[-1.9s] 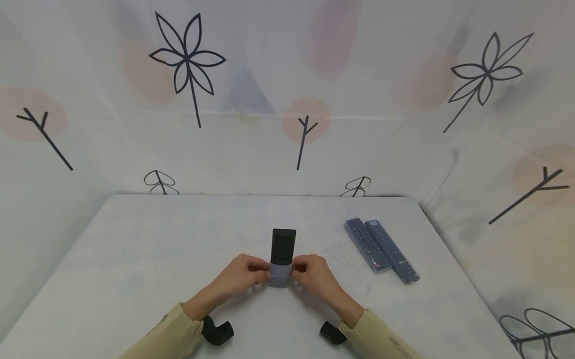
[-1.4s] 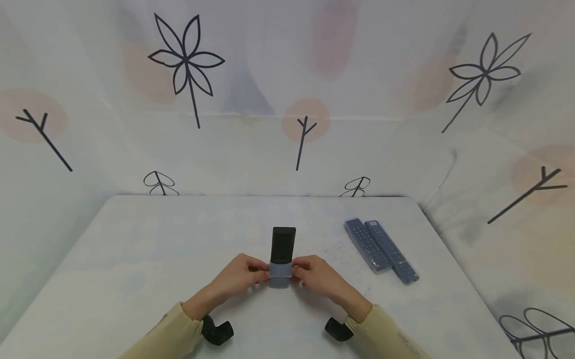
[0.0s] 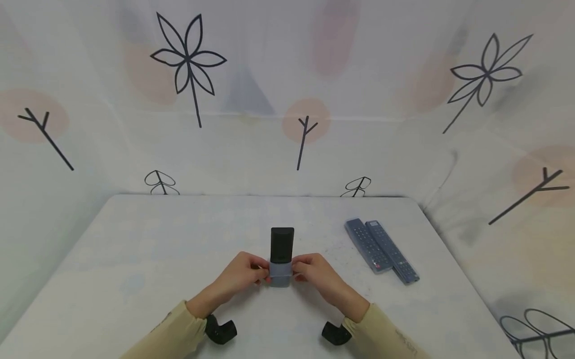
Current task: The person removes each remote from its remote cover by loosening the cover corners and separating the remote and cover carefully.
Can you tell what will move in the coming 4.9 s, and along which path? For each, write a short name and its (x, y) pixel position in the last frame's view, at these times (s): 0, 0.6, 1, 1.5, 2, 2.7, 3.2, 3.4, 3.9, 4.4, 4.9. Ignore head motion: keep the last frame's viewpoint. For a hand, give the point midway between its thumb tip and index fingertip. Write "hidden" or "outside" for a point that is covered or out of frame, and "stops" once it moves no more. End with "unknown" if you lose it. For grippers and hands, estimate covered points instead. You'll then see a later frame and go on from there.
right hand: (299, 268) (296, 270) (297, 271) (295, 269) (296, 271) (298, 271) (297, 276) stops

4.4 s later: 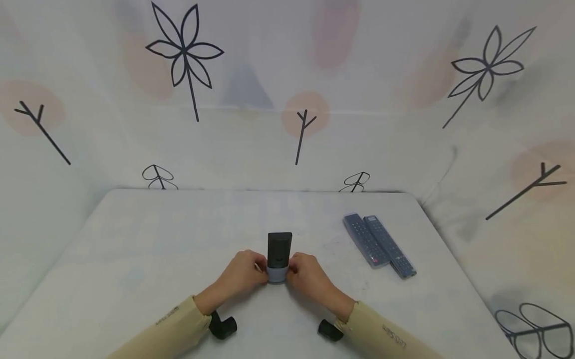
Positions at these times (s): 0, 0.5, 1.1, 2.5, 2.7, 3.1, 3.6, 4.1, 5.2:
black remote control: (279, 257) (280, 255) (280, 246) (277, 245) (278, 246) (280, 248) (281, 243) (283, 238) (285, 250)
translucent remote cover: (277, 275) (278, 274) (278, 268) (275, 264) (275, 263) (272, 262) (267, 246) (260, 234) (257, 236)
left hand: (274, 277) (276, 275) (282, 272) (279, 268) (279, 268) (278, 267) (272, 253) (265, 240) (255, 236)
right hand: (295, 274) (295, 271) (295, 267) (301, 240) (302, 238) (303, 239) (307, 237) (317, 236) (307, 256)

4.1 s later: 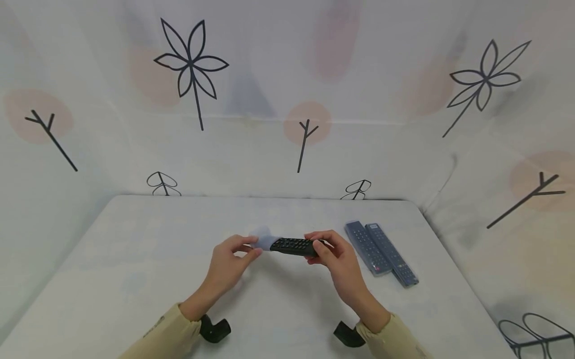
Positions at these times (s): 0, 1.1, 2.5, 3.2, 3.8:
black remote control: (286, 245) (287, 257) (287, 261) (290, 264) (285, 268)
translucent remote cover: (262, 240) (260, 242) (257, 247) (258, 252) (252, 254)
left hand: (268, 247) (258, 243) (255, 240) (252, 245) (247, 245)
right hand: (319, 243) (309, 263) (312, 265) (314, 266) (312, 272)

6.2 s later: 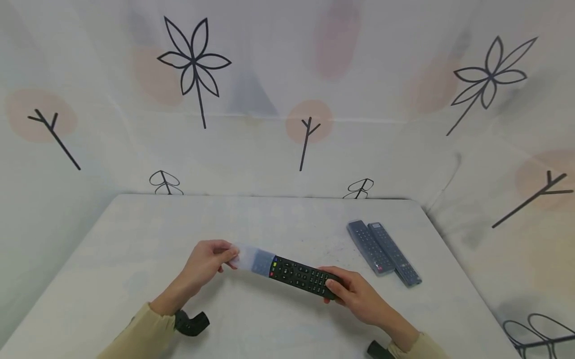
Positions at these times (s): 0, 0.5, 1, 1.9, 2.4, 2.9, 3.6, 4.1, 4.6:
black remote control: (298, 275) (299, 278) (299, 279) (299, 282) (298, 282) (299, 282) (299, 283) (301, 284) (322, 279)
translucent remote cover: (252, 259) (251, 261) (250, 261) (248, 264) (247, 263) (246, 264) (245, 264) (245, 263) (223, 249)
left hand: (246, 254) (246, 256) (246, 256) (242, 259) (241, 258) (241, 259) (242, 259) (239, 256) (217, 245)
right hand: (328, 277) (328, 279) (329, 281) (330, 284) (329, 284) (330, 285) (329, 286) (332, 286) (352, 282)

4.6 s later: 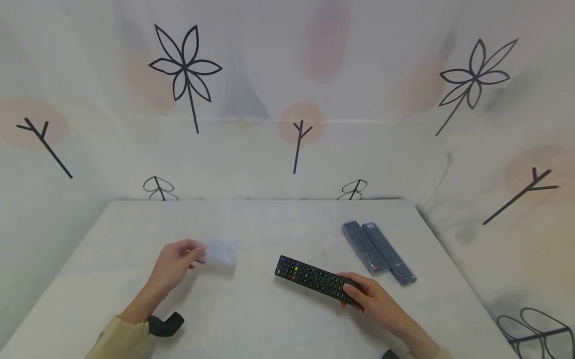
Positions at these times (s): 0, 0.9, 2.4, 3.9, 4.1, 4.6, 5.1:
black remote control: (318, 280) (308, 287) (287, 264) (257, 273) (248, 268) (231, 266) (230, 267)
translucent remote cover: (218, 253) (196, 255) (199, 260) stops
left hand: (212, 250) (194, 238) (202, 246) (206, 246) stops
right hand: (348, 283) (334, 289) (319, 250) (271, 263) (263, 262) (249, 255) (251, 257)

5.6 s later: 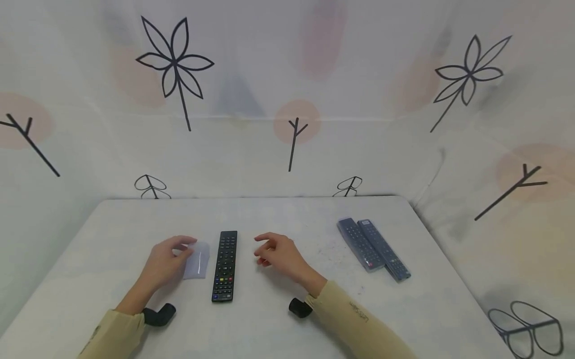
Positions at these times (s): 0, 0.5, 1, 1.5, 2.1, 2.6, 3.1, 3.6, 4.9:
wide remote in translucent cover: (359, 244) (359, 244) (359, 244) (357, 244) (355, 245) (353, 245) (352, 246) (351, 245) (317, 252)
left hand: (199, 247) (199, 248) (197, 248) (197, 248) (197, 248) (198, 248) (199, 248) (199, 248) (213, 240)
right hand: (264, 247) (309, 235) (356, 234) (372, 241) (368, 244) (364, 243) (363, 241) (363, 239) (330, 244)

